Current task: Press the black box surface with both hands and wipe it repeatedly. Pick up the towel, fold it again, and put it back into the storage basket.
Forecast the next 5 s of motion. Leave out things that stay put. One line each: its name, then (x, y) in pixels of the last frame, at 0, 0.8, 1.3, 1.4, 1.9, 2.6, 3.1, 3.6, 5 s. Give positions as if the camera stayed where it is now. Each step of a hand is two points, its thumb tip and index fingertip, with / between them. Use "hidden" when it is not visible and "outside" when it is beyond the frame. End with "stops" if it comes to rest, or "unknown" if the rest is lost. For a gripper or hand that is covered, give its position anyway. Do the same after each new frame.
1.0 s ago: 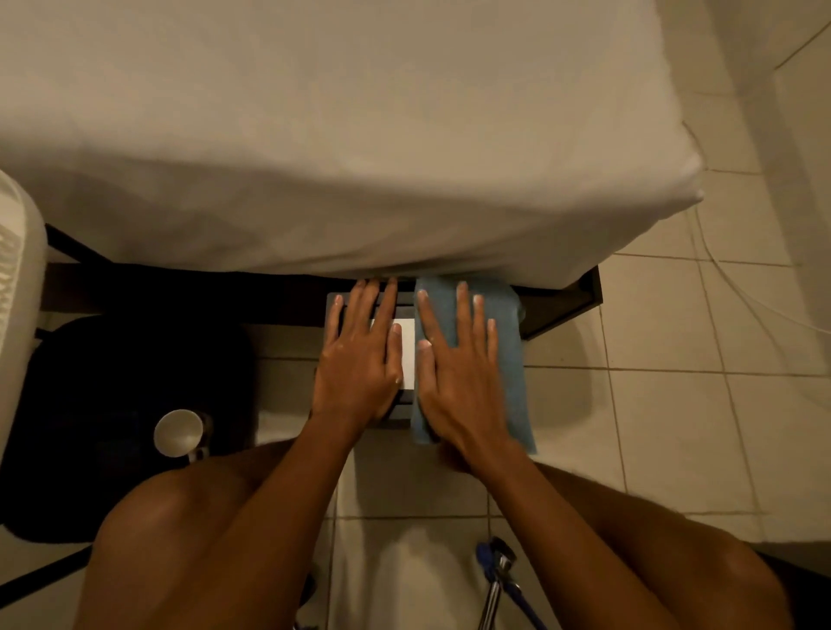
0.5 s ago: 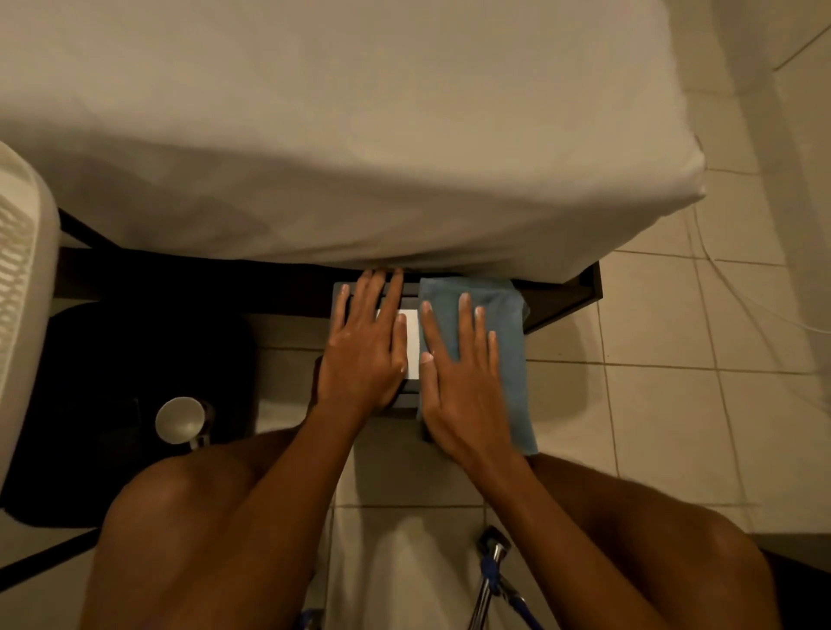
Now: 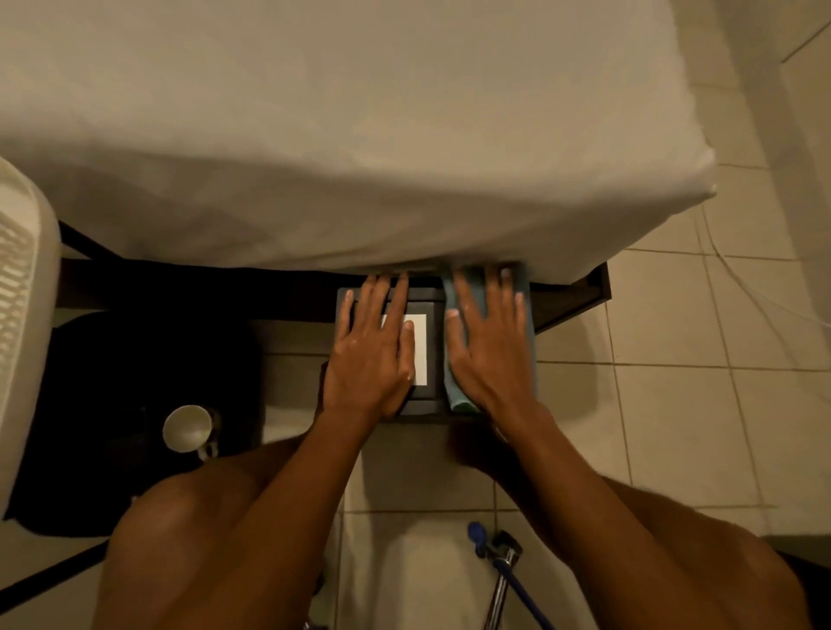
blue folded towel: (490, 338) (489, 361) (494, 341) (492, 366) (493, 337) (494, 368) (490, 363) (478, 364) (494, 362)
left hand: (405, 323)/(397, 275) (409, 325)/(398, 276) (411, 324)/(400, 274) (409, 326)/(398, 276) (411, 324)/(399, 276) (411, 324)/(399, 278) (412, 323)/(400, 276) (458, 282)/(441, 284) (463, 289)/(450, 297)
right hand: (452, 311)/(463, 264) (454, 343)/(472, 293) (466, 311)/(485, 266) (451, 352)/(473, 302) (469, 311)/(492, 269) (454, 349)/(479, 300) (455, 350)/(457, 304) (522, 315)/(512, 321) (550, 289)/(539, 284)

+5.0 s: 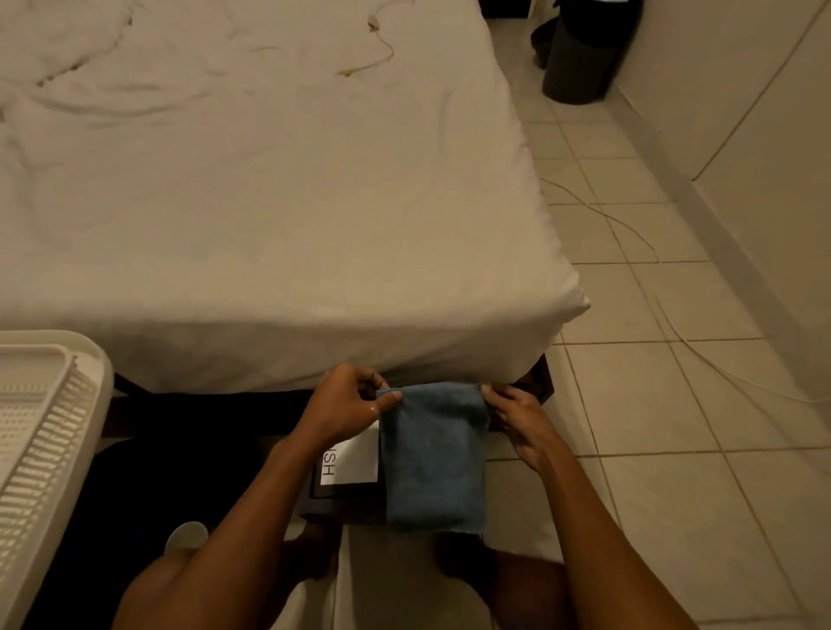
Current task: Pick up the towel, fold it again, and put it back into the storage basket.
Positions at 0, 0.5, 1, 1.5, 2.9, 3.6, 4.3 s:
blue folded towel: (435, 456) (482, 414) outside outside outside outside outside
left hand: (398, 396)/(387, 403) (383, 372)/(370, 378) unknown
right hand: (481, 389)/(475, 386) (589, 358)/(585, 344) unknown

